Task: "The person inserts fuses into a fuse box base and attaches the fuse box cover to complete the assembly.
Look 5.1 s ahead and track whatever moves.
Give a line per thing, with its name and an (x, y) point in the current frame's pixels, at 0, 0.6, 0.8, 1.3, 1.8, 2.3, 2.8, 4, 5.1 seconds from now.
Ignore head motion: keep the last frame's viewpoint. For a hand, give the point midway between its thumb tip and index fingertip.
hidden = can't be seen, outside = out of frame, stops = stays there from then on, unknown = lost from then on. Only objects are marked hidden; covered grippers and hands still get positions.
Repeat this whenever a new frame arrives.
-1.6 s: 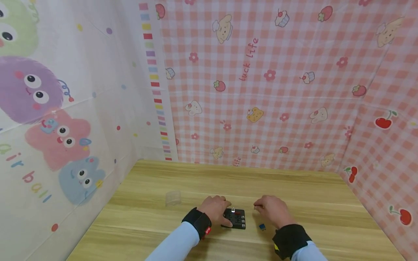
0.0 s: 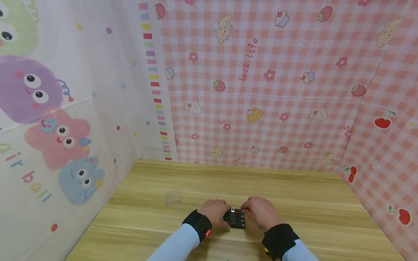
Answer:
right hand: (240, 207) (238, 208) (237, 209) (236, 210) (235, 211) stops

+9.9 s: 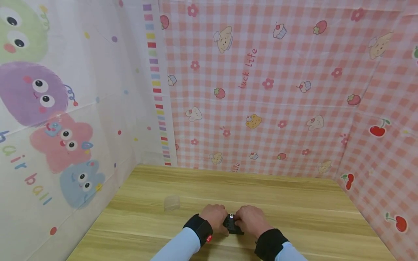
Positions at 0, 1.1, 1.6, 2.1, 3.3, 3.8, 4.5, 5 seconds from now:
right hand: (233, 218) (240, 213) (245, 212) (250, 216) (254, 225) (255, 227) (256, 225) (256, 223)

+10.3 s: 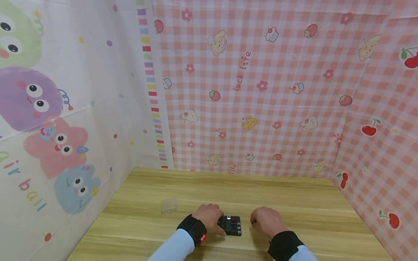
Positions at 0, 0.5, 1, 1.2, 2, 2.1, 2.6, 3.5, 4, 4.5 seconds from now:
blue blade fuse: (254, 223) (251, 222) (248, 220) (246, 220) (242, 219) (242, 219) (238, 220) hidden hidden hidden
right hand: (251, 221) (248, 220) (244, 220) (242, 219) (239, 217) (239, 217) (237, 217) (233, 221) stops

